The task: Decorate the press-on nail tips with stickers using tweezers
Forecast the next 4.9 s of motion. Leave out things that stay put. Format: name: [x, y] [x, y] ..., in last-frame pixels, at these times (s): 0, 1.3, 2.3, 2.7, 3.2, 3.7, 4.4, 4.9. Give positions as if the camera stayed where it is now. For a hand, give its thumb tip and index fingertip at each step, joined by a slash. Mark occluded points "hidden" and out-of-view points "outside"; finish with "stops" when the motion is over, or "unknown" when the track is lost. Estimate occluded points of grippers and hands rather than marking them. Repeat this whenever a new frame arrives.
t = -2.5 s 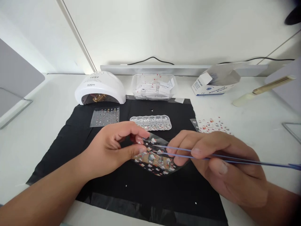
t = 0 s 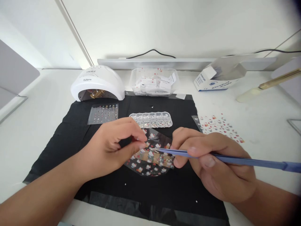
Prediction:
purple tweezers: [228, 159] [194, 138] [192, 139] [192, 139] [192, 139] [193, 139] [192, 139] [193, 134]
clear sticker sheet with white and red cartoons: [150, 153] [131, 121] stops
left hand: [142, 142]/[144, 144] [137, 155]/[140, 156] [136, 155]/[138, 158] [135, 155]/[138, 158] [135, 156]/[138, 158] [136, 156]/[140, 156] [147, 162]/[149, 167] [145, 165]/[147, 168]
right hand: [203, 157]/[189, 155] [180, 141]/[179, 147] [177, 143]/[175, 149] [176, 143]/[175, 150] [177, 142]/[173, 148] [177, 143]/[174, 149] [176, 142]/[174, 148] [178, 134]/[178, 140]

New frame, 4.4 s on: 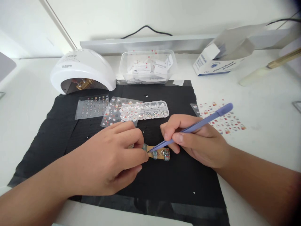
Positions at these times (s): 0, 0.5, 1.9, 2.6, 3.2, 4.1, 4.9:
purple tweezers: [190, 129] [191, 123] [223, 175] [187, 175] [184, 175] [188, 175] [210, 141]
left hand: [140, 157]/[142, 162] [139, 161]/[141, 163] [141, 154]/[144, 151] [141, 155]/[146, 154] [141, 154]/[146, 154] [142, 154]/[146, 153] [142, 153]/[143, 155]
right hand: [171, 134]/[170, 141] [174, 125]/[174, 132] [202, 183]/[175, 172] [167, 189]/[172, 180] [164, 182]/[170, 177] [170, 185]/[168, 176] [188, 140]/[163, 129]

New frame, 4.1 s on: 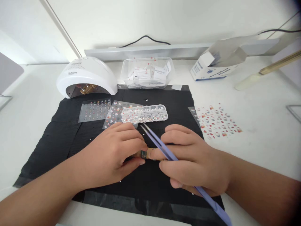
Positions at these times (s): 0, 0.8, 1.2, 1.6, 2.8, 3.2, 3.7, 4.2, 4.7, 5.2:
purple tweezers: [185, 174] [203, 143] [203, 143] [202, 141] [221, 134] [213, 126] [208, 126] [225, 163] [224, 151] [223, 143]
clear sticker sheet with white and red cartoons: [123, 116] [123, 116] [123, 116] [123, 116] [123, 116] [123, 118] [125, 117] [140, 117] [146, 114] [159, 120]
left hand: [142, 155]/[146, 155] [143, 154]/[143, 156] [143, 160]/[144, 158] [142, 164]/[145, 158] [139, 164]/[141, 158] [114, 108]/[111, 102] [126, 123]/[118, 98] [128, 122]/[132, 122] [136, 126]/[141, 116] [102, 106]/[96, 98]
right hand: [168, 183]/[166, 176] [184, 142]/[162, 131] [185, 142]/[160, 131] [185, 140]/[161, 129] [224, 135]/[179, 113] [198, 121]/[177, 113] [184, 122]/[172, 115] [188, 154]/[177, 138] [190, 140]/[180, 128] [190, 130]/[184, 117]

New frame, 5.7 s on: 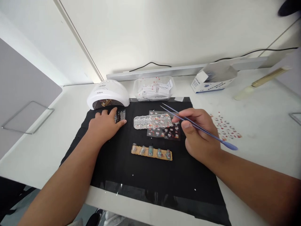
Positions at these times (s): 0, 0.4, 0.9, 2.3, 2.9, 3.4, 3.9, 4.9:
purple tweezers: [198, 126] [198, 126] [197, 116] [197, 116] [196, 116] [196, 116] [199, 116] [205, 158]
clear sticker sheet with rows of small stickers: [116, 117] [116, 115] [116, 118] [117, 117] [118, 115] [116, 116] [121, 115] [136, 126]
left hand: [125, 119]/[116, 108] [124, 117]/[117, 106] [144, 127]/[145, 121] [129, 121]/[118, 107] [124, 119]/[118, 102] [123, 119]/[117, 100] [120, 109]/[115, 113] [132, 124]/[133, 120]
right hand: [182, 121]/[178, 114] [181, 120]/[177, 114] [184, 109]/[179, 110] [184, 109]/[179, 110] [183, 109]/[179, 110] [183, 110]/[180, 110] [186, 108]/[182, 109] [183, 157]/[170, 152]

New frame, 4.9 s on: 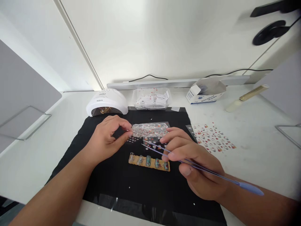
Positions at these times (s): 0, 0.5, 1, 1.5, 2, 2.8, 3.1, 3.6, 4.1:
purple tweezers: [201, 168] [192, 191] [196, 179] [197, 168] [209, 178] [208, 180] [204, 178] [200, 169] [194, 165]
clear sticker sheet with rows of small stickers: [135, 135] [149, 147] [139, 140] [142, 124] [135, 141] [146, 168] [149, 171] [150, 160] [147, 154]
left hand: [130, 133]/[132, 129] [141, 145]/[144, 140] [126, 128]/[121, 109] [135, 134]/[127, 107] [133, 143]/[138, 132] [148, 160]/[148, 155] [150, 167]/[146, 164] [149, 160]/[151, 155] [148, 158]/[152, 157]
right hand: [181, 167]/[168, 163] [167, 191]/[155, 186] [174, 177]/[159, 170] [180, 168]/[168, 157] [196, 183]/[175, 171] [210, 200]/[181, 175] [207, 194]/[179, 176] [202, 176]/[178, 171] [195, 172]/[173, 165]

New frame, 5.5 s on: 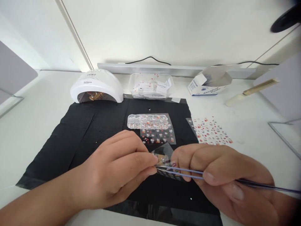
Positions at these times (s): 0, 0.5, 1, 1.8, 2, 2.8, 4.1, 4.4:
purple tweezers: [228, 180] [220, 179] [217, 180] [219, 180] [219, 180] [220, 169] [219, 165] [217, 165]
left hand: [150, 167]/[158, 163] [148, 164]/[158, 159] [148, 167]/[156, 161] [150, 166]/[157, 162] [150, 168]/[157, 162] [151, 165]/[154, 158] [149, 157]/[155, 155] [149, 158]/[155, 156]
right hand: [228, 191]/[207, 188] [223, 188]/[202, 185] [226, 192]/[202, 188] [219, 191]/[198, 186] [222, 193]/[201, 189] [218, 178]/[200, 179] [209, 171]/[195, 169] [213, 170]/[196, 169]

